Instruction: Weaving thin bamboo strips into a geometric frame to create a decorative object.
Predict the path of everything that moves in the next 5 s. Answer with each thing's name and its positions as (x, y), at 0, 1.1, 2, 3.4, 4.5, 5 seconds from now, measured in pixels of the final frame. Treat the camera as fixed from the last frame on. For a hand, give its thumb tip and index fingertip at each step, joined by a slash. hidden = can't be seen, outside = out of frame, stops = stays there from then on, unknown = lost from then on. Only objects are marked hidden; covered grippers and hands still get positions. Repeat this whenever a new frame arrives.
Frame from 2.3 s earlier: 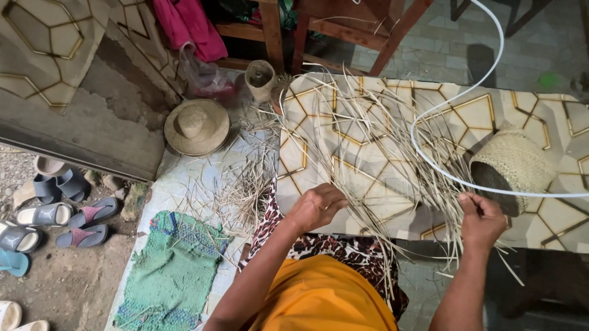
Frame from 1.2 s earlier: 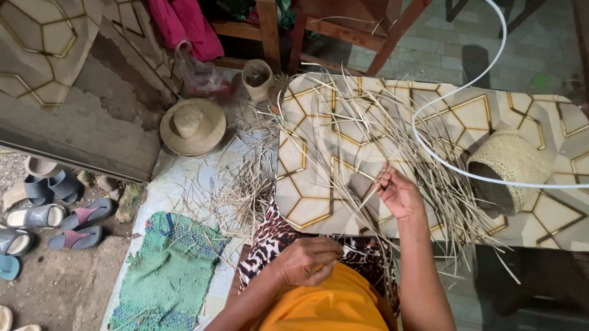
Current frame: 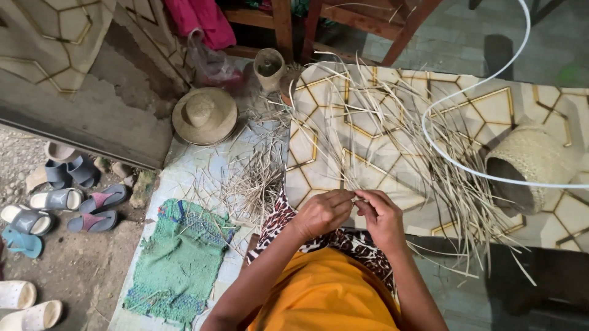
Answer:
partly woven bunch of bamboo strips: (354, 195) (350, 176) (352, 184) (352, 182) (345, 191) (348, 190)
single thin bamboo strip: (354, 197) (350, 176) (352, 184) hidden hidden hidden
left hand: (352, 207)/(348, 207) (344, 183)/(346, 180) (346, 188)/(343, 185) (346, 189)/(345, 191) (341, 192)/(342, 193) (343, 190)/(343, 186)
right hand: (361, 201)/(357, 190) (358, 177)/(358, 174) (360, 181)/(359, 177) (361, 175)/(361, 169) (346, 201)/(347, 200) (351, 197)/(352, 195)

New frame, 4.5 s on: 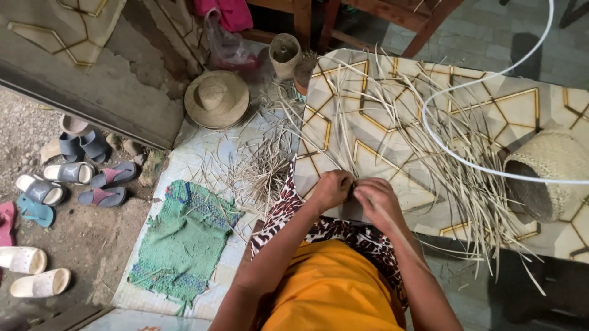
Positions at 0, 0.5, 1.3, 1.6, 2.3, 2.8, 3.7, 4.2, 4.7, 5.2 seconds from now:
right hand: (355, 193)/(356, 192) (360, 190)/(361, 187) (359, 188)/(358, 184) (357, 186)/(356, 183) (354, 175)/(353, 170) (355, 173)/(353, 171) (361, 196)/(363, 192) (360, 183)/(357, 183) (361, 183)/(367, 173) (363, 195)/(365, 191)

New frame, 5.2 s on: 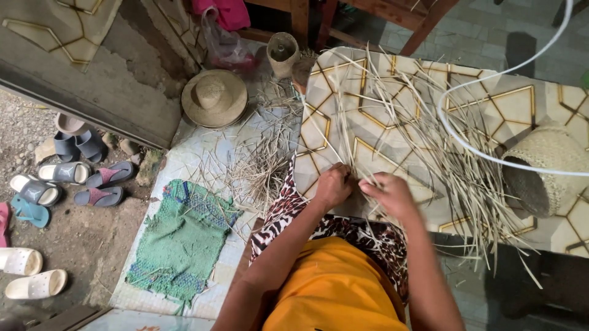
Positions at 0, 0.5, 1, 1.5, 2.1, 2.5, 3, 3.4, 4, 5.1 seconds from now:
partly woven bunch of bamboo strips: (355, 178) (359, 173) (357, 175) (359, 171) (360, 170) (360, 170) (354, 169) (356, 176) (359, 175) (374, 184)
left hand: (353, 180)/(350, 175) (358, 176)/(354, 178) (350, 168)/(347, 174) (353, 164)/(343, 167) (345, 172)/(353, 170) (344, 175)/(353, 169) (352, 151)/(356, 153) (339, 138)/(349, 144) (335, 123)/(324, 106) (374, 187)/(379, 173)
right hand: (364, 191)/(365, 187) (357, 195)/(365, 169) (363, 185)/(364, 173) (364, 182)/(363, 174) (366, 180)/(365, 170) (366, 183)/(368, 170) (363, 181)/(361, 166) (360, 190)/(367, 172) (370, 199)/(377, 181) (473, 195)/(473, 189)

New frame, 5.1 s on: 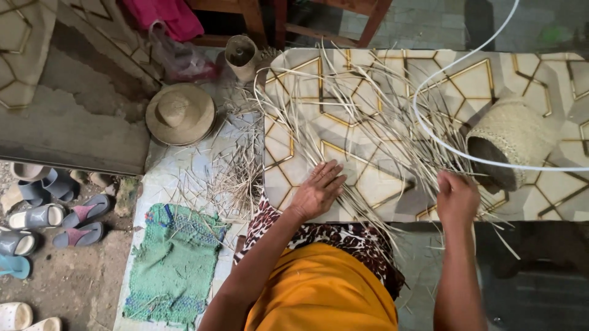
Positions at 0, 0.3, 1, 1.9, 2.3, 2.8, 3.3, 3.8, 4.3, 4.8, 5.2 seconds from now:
partly woven bunch of bamboo strips: (342, 187) (341, 186) (338, 180) (339, 186) (327, 183) (325, 186) (334, 184) (327, 178) stops
single thin bamboo strip: hidden (420, 125) (403, 84) (474, 75) (326, 163) (317, 180) (300, 187) (326, 176) (328, 178) hidden hidden
left hand: (343, 190)/(346, 175) (349, 193)/(350, 177) (351, 192)/(350, 175) (346, 196)/(348, 178) (320, 181)/(325, 164) (307, 189)/(309, 184) (254, 185)/(255, 186) (319, 189)/(315, 183) (320, 185)/(320, 176) (326, 188)/(325, 178) (326, 187)/(329, 182)
right hand: (441, 179)/(440, 173) (418, 128)/(419, 125) (392, 90)/(401, 90) (491, 76)/(485, 58) (338, 168)/(330, 167) (324, 180)/(323, 182) (339, 183)/(338, 181) (339, 175)/(340, 172) (335, 178)/(335, 175) stops

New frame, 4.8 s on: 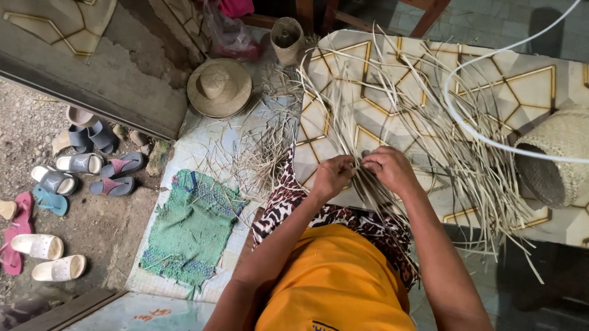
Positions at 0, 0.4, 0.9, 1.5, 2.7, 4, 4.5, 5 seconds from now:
left hand: (354, 172)/(355, 162) (353, 172)/(358, 167) (351, 169)/(357, 166) (348, 172)/(351, 168) (353, 170)/(350, 170) (351, 166)/(346, 168) (346, 170)/(348, 165) (350, 169)/(345, 170)
right hand: (364, 166)/(364, 163) (365, 167)/(368, 161) (364, 174)/(363, 177) (355, 156)/(360, 157) (363, 178)/(360, 172) (358, 173)/(361, 172) (352, 153)/(350, 154) (355, 158)/(356, 157)

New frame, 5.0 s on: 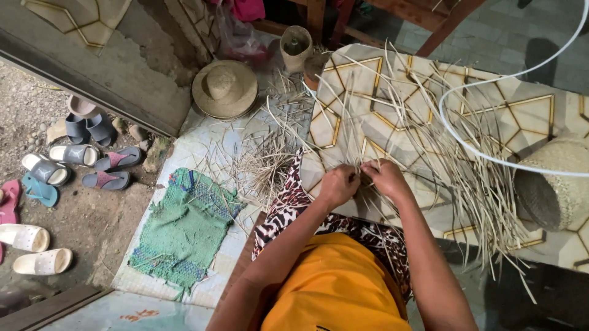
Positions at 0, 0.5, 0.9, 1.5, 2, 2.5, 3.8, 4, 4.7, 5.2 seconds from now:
left hand: (357, 180)/(351, 181) (356, 181)/(351, 180) (357, 181)/(352, 179) (362, 178)/(353, 180) (358, 174)/(353, 177) (358, 175)/(351, 178) (365, 177)/(364, 175) (364, 178)/(360, 175) (358, 161)/(356, 161) (321, 123)/(316, 126)
right hand: (363, 169)/(364, 168) (366, 171)/(367, 171) (366, 186)/(369, 184) (370, 188)/(370, 183) (371, 176)/(369, 175) (372, 173)/(372, 175) (367, 195)/(366, 193) (363, 194)/(363, 192) (360, 187)/(368, 178) (361, 186)/(367, 174)

